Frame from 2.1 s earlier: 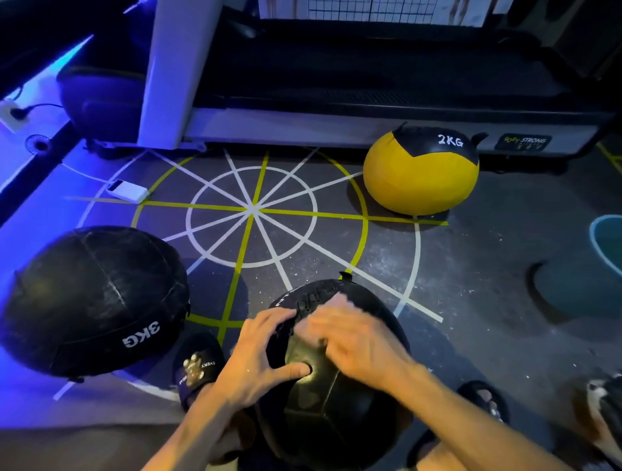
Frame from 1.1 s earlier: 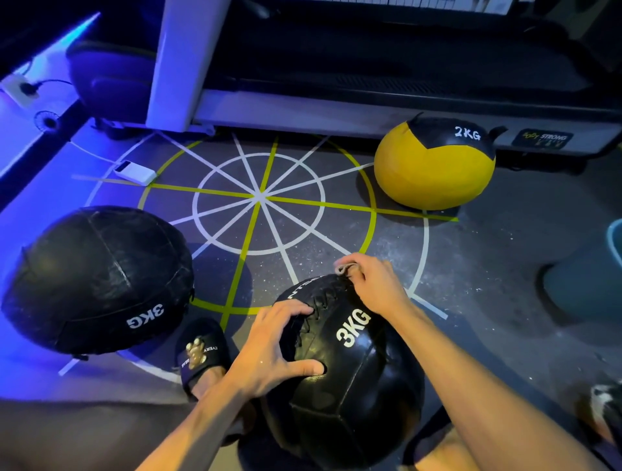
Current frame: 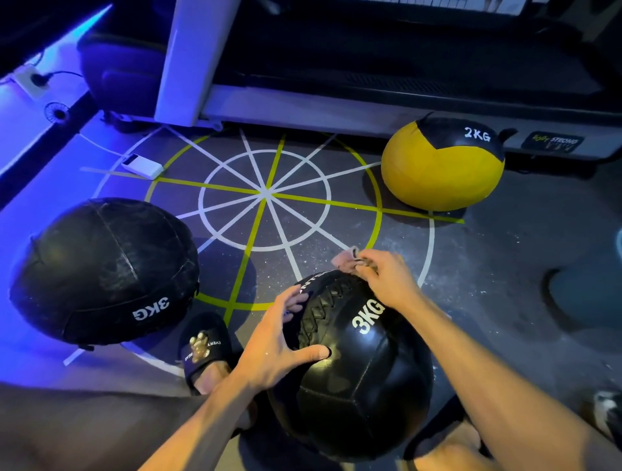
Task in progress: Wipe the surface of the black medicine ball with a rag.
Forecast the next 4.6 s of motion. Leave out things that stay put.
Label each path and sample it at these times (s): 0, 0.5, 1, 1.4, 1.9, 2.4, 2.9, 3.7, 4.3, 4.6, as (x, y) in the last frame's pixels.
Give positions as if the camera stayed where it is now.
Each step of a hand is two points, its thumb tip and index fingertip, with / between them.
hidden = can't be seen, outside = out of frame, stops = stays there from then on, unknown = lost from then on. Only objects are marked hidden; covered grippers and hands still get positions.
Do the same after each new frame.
black 3KG medicine ball: (350, 365) (351, 366) (351, 365) (354, 368) (358, 371) (362, 368) (357, 364) (355, 364) (366, 366) (359, 364)
pink rag: (348, 260) (333, 272) (311, 305) (335, 275) (379, 268) (343, 282) (317, 320) (297, 319) (316, 326) (324, 332)
left hand: (330, 353)/(304, 290) (335, 349)/(308, 285) (335, 348)/(305, 284) (335, 351)/(307, 283) (338, 360)/(318, 293) (337, 366)/(327, 306) (335, 371)/(292, 296) (327, 364)/(273, 292) (338, 367)/(287, 292) (334, 360)/(286, 289)
right hand: (359, 266)/(352, 264) (345, 277)/(334, 270) (311, 316)/(297, 318) (349, 283)/(337, 276) (393, 276)/(384, 269) (345, 288)/(331, 286) (325, 334)/(305, 340) (304, 324)/(295, 332) (329, 317)/(319, 324) (324, 347)/(317, 357)

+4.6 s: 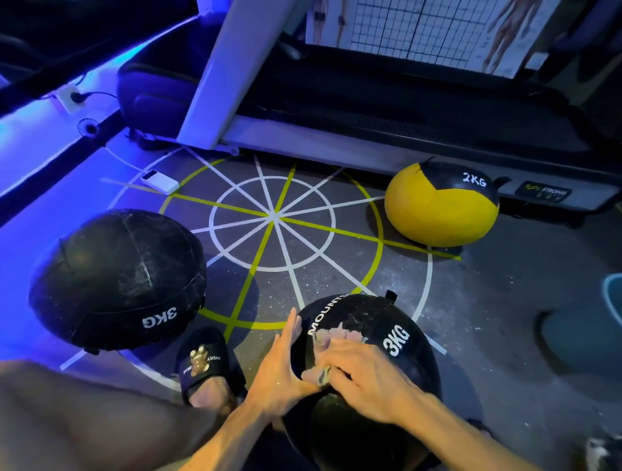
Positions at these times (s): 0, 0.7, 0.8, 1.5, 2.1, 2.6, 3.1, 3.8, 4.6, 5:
black 3KG medicine ball: (360, 385) (351, 387) (348, 389) (339, 391) (309, 374) (309, 377) (317, 382) (324, 391) (358, 344) (353, 349)
pink rag: (328, 350) (380, 353) (368, 364) (355, 318) (334, 371) (346, 342) (372, 320) (399, 350) (394, 322) (393, 299)
left hand: (336, 379)/(294, 308) (332, 353)/(323, 312) (342, 355)/(331, 310) (327, 366)/(321, 322) (311, 318)/(303, 290) (307, 329)/(300, 298) (315, 342)/(304, 304) (351, 304)/(344, 310) (352, 335)/(350, 334) (351, 346)/(353, 344)
right hand: (328, 364)/(320, 374) (378, 372)/(374, 344) (367, 392)/(360, 359) (360, 332)/(348, 315) (337, 397)/(326, 369) (347, 359)/(343, 334) (381, 333)/(369, 330) (403, 363)/(393, 353) (391, 340)/(393, 316) (404, 313)/(399, 296)

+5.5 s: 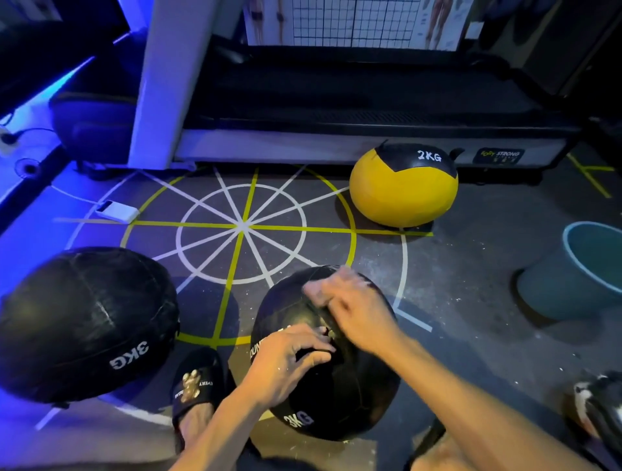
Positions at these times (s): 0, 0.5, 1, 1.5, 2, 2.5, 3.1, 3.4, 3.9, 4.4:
black 3KG medicine ball: (325, 353) (329, 364) (334, 369) (341, 373) (356, 381) (360, 386) (362, 386) (366, 387) (370, 389) (375, 391)
pink rag: (328, 286) (360, 283) (329, 301) (341, 288) (350, 301) (340, 300) (328, 313) (328, 307) (338, 298) (410, 303)
left hand: (331, 354)/(335, 351) (310, 354)/(314, 324) (319, 367)/(322, 339) (331, 375)/(337, 347) (328, 372)/(334, 348) (335, 375)/(344, 351) (342, 378)/(354, 358) (351, 380)/(365, 362) (350, 382)/(367, 360) (302, 385)/(315, 405)
right hand: (336, 296)/(316, 292) (371, 297)/(362, 296) (332, 319)/(309, 311) (359, 293)/(343, 292) (359, 316)/(339, 307) (360, 303)/(339, 298) (334, 321)/(311, 324) (335, 314)/(312, 321) (354, 300)/(336, 299) (426, 316)/(409, 301)

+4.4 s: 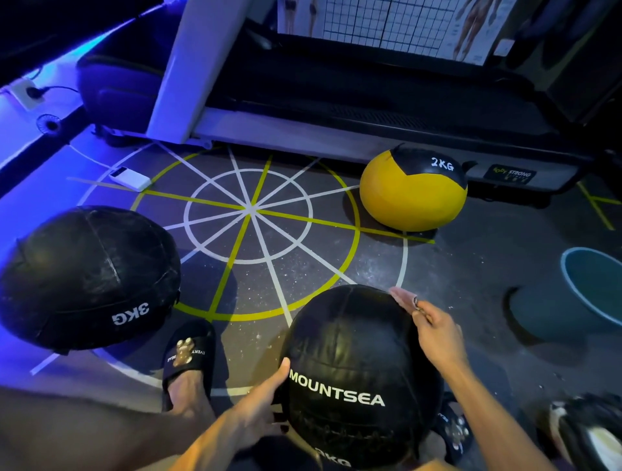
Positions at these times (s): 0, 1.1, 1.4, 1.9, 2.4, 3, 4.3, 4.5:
black 3KG medicine ball: (361, 377) (298, 315) (294, 316) (300, 318) (306, 325) (315, 331) (335, 335) (336, 336)
pink rag: (405, 299) (327, 280) (333, 263) (301, 279) (344, 264) (361, 276) (346, 274) (370, 271)
left hand: (293, 362)/(302, 383) (275, 315)/(234, 303) (272, 322)/(232, 303) (287, 330)/(249, 313) (301, 347)/(265, 326) (309, 355)/(276, 332) (324, 369)/(313, 309) (323, 371)/(316, 310)
right hand: (419, 313)/(404, 297) (321, 298)/(314, 278) (337, 277)/(330, 260) (307, 294)/(290, 282) (355, 276)/(344, 261) (362, 290)/(356, 273) (358, 284)/(341, 270) (373, 284)/(364, 269)

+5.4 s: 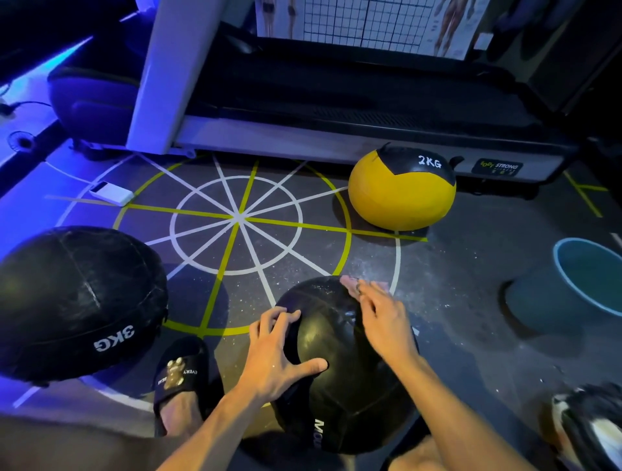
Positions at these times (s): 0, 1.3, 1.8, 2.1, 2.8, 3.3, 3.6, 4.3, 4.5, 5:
black 3KG medicine ball: (343, 365) (351, 382) (352, 380) (352, 378) (287, 356) (297, 369) (298, 370) (298, 388) (303, 391) (302, 398)
pink rag: (358, 286) (344, 288) (337, 297) (377, 294) (360, 323) (326, 317) (310, 311) (314, 321) (333, 305) (295, 324)
left hand: (328, 364)/(301, 313) (340, 396)/(314, 336) (334, 395)/(317, 339) (305, 360)/(276, 330) (263, 335)/(238, 306) (278, 371)/(250, 302) (275, 375)/(249, 304) (262, 351)/(252, 335) (276, 362)/(261, 338) (288, 379)/(269, 351)
right hand: (364, 295)/(352, 281) (355, 287)/(337, 278) (340, 305)/(321, 297) (389, 305)/(377, 292) (363, 344)/(356, 324) (327, 336)/(322, 311) (315, 325)/(299, 310) (324, 335)/(303, 319) (340, 319)/(324, 306) (298, 335)/(278, 329)

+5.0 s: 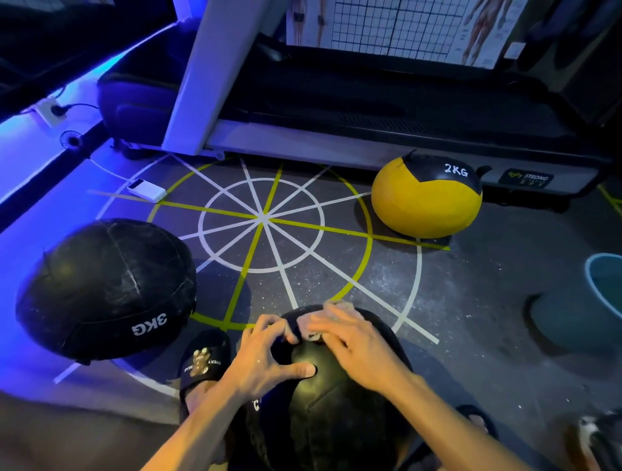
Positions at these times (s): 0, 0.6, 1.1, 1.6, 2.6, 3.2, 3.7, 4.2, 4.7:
black 3KG medicine ball: (327, 391) (339, 389) (336, 391) (304, 361) (309, 367) (311, 369) (307, 370) (314, 376) (312, 379)
pink rag: (321, 320) (359, 302) (386, 319) (391, 319) (326, 313) (348, 302) (324, 311) (346, 299) (319, 308)
left hand: (314, 371)/(295, 345) (313, 366)/(300, 330) (283, 344)/(269, 337) (285, 327)/(262, 297) (293, 343)/(271, 310) (294, 349)/(272, 310) (290, 350)/(269, 311) (297, 347)/(279, 328) (295, 355)/(283, 307)
right hand: (323, 330)/(304, 324) (372, 307)/(354, 309) (395, 326)/(378, 319) (398, 333)/(391, 315) (327, 327)/(318, 308) (357, 312)/(351, 294) (333, 324)/(321, 301) (360, 304)/(349, 304) (333, 320)/(314, 306)

